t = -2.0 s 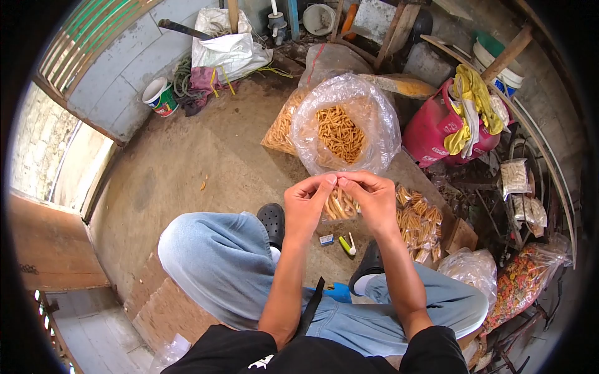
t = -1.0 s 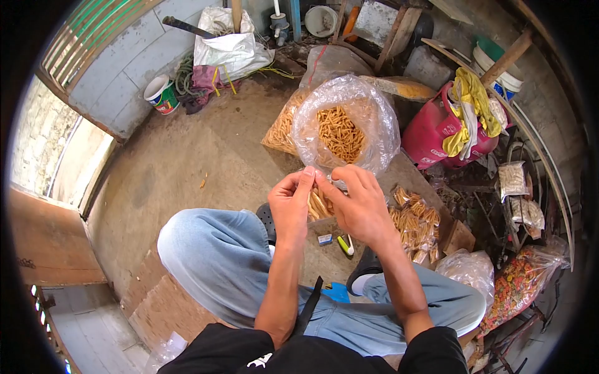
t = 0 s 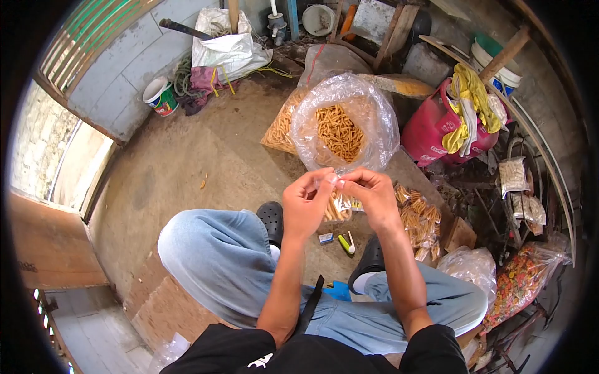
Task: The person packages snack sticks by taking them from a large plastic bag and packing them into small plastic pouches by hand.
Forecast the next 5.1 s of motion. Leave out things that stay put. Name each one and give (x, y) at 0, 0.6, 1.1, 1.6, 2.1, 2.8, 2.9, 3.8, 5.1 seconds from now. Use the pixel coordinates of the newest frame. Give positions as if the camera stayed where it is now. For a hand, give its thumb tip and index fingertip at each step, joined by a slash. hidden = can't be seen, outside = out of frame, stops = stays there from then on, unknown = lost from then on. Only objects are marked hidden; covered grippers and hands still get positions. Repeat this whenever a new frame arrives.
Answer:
small filled snack pouch: (337, 202) (335, 195) (337, 197) (341, 202) (345, 213) (342, 215) (344, 212) (343, 207) (336, 204)
left hand: (329, 177)/(330, 173) (327, 176)/(323, 174) (329, 180)/(330, 174) (334, 183)/(337, 178) (341, 198)/(342, 194) (336, 190)/(338, 190) (335, 186)/(339, 187) (341, 192)/(344, 190) (339, 188)/(339, 190)
right hand: (340, 184)/(339, 180) (341, 177)/(341, 175) (346, 174)/(345, 173) (343, 178)/(343, 177) (346, 189)/(348, 187) (345, 193)/(341, 189) (347, 190)/(342, 186) (352, 184)/(347, 182) (341, 247)/(350, 232)

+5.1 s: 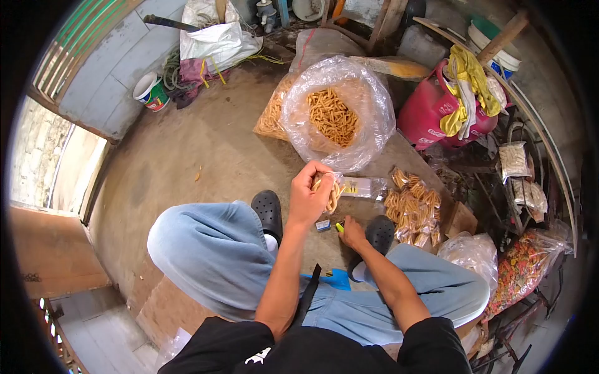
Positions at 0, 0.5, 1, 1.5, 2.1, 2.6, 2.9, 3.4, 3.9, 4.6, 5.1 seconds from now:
small filled snack pouch: (328, 192) (328, 193) (331, 191) (331, 193) (325, 194) (321, 187) (321, 188) (321, 187) (343, 172) (416, 218) hidden
lime green stapler: (341, 227) (365, 174) (363, 193) (359, 194) (349, 190) (346, 193) (341, 223) (345, 230) stops
left hand: (330, 175)/(330, 177) (333, 180)/(332, 181) (336, 187)/(343, 179) (338, 190)/(347, 176) (321, 171)/(335, 170) (323, 175)/(328, 168) (324, 177)/(324, 167) (322, 171)/(320, 166) (311, 162)/(318, 158) (308, 162)/(315, 163) (302, 165)/(310, 172)
right hand: (338, 235)/(348, 218) (368, 187)/(359, 171) (359, 210)/(357, 184) (355, 208)/(354, 189) (349, 192)/(339, 179) (339, 201)/(341, 191) (338, 230)/(347, 219) (335, 202)/(338, 204) (347, 182)/(345, 170) (422, 214)/(415, 213) (367, 195)/(373, 184)

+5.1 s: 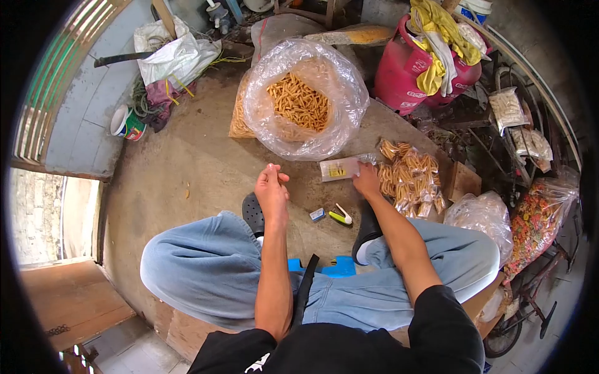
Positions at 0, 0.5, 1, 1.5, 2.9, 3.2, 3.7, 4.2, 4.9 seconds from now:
pack of empty pouches with yellow label: (344, 168) (346, 167) (349, 169) (342, 163) (340, 162) (338, 161) (338, 174) stops
left hand: (269, 164)/(280, 170) (279, 174)/(283, 178) (303, 141)/(312, 146) (263, 107)/(272, 104) (255, 119)/(268, 115) (256, 120)/(268, 118) (260, 123)/(273, 123) (261, 124)/(274, 125) (262, 127)/(274, 129)
right hand: (355, 175)/(360, 162) (343, 172)/(339, 162) (349, 174)/(345, 168) (349, 159)/(352, 148) (358, 159)/(359, 157) (353, 155)/(353, 153) (362, 180)/(363, 173) (361, 199)/(369, 183) (367, 187)/(371, 185)

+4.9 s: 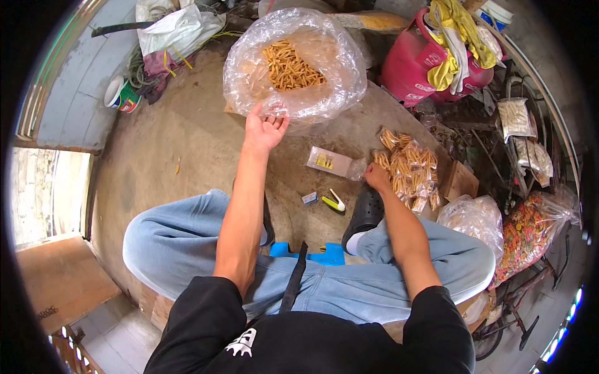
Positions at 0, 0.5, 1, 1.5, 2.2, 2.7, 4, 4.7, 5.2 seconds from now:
small clear plastic pouch: (369, 168) (365, 149) (332, 154) (322, 157) (328, 128) (307, 91) (290, 64) (261, 51) (258, 42)
left hand: (260, 103)/(273, 106) (305, 115)/(309, 117) (315, 149)/(321, 150) (311, 147)/(316, 148) (334, 113)/(311, 121) (296, 82)/(282, 92) (270, 74)/(272, 62) (243, 19)/(242, 38) (220, 21)/(256, 29)
right hand: (363, 175)/(367, 174) (364, 148)/(367, 147) (342, 151)/(344, 150) (351, 161)/(361, 155) (338, 95)/(340, 102) (321, 72)/(314, 58) (319, 47)/(314, 44) (318, 50)/(289, 36) (304, 68)/(274, 51)

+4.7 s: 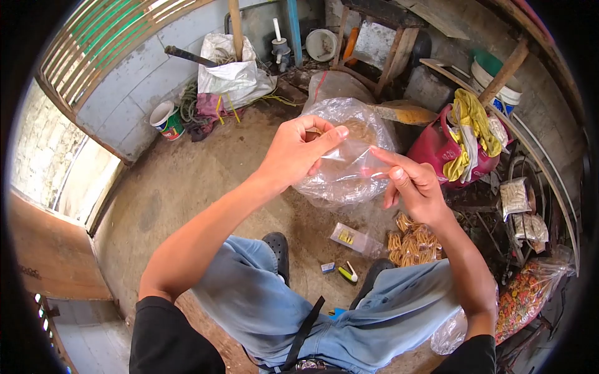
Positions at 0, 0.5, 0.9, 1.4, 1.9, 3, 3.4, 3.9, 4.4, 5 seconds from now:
small clear plastic pouch: (351, 159) (347, 149) (348, 154) (328, 164) (315, 218) (328, 218) (332, 221) (326, 219) (323, 216) (316, 207)
small bunch of snack sticks: hidden hidden hidden hidden hidden hidden hidden hidden (344, 177) (357, 211)
left hand: (345, 132)/(336, 141) (323, 121)/(341, 133) (322, 134)/(337, 145) (308, 157)/(321, 156) (306, 217)/(311, 212) (317, 213)/(320, 212) (320, 215)/(324, 213) (315, 214)/(319, 212) (310, 212)/(316, 208) (301, 205)/(311, 193)
right hand: (388, 170)/(370, 153) (375, 178)/(357, 160) (369, 171)/(357, 162) (347, 178)/(342, 177) (338, 185)/(339, 182) (314, 181)/(315, 169) (314, 182)/(314, 170) (337, 180)/(337, 176) (342, 178)/(342, 175) (368, 222)/(371, 212)

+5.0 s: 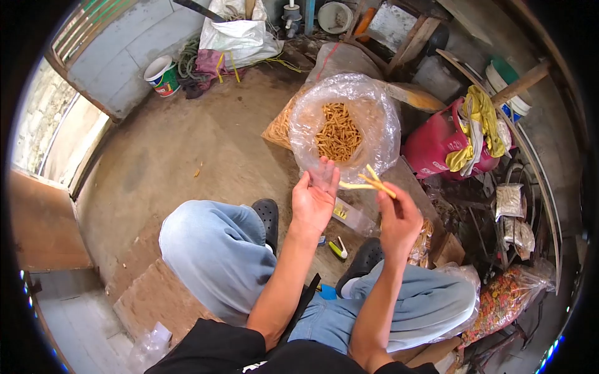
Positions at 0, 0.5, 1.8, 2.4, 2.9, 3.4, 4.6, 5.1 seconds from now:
small clear plastic pouch: (322, 174) (338, 190) (336, 192) (363, 193) (372, 205) (373, 206) (363, 205) (362, 209)
small bunch of snack sticks: (371, 183) (361, 205) (342, 200) (353, 190) (359, 191) (360, 190) (351, 196) (353, 198)
left hand: (306, 171)/(318, 159) (317, 186)/(330, 179) (315, 180)/(327, 179) (356, 192)/(361, 186) (369, 200)/(372, 191) (361, 196)/(373, 192) (343, 192)/(361, 191) (349, 194)/(366, 199)
right hand: (382, 196)/(385, 186) (370, 219)/(375, 211) (368, 222)/(376, 217) (370, 220)/(377, 213) (369, 216)/(376, 208) (370, 218)/(376, 205) (363, 217)/(369, 209) (361, 221)/(374, 205)

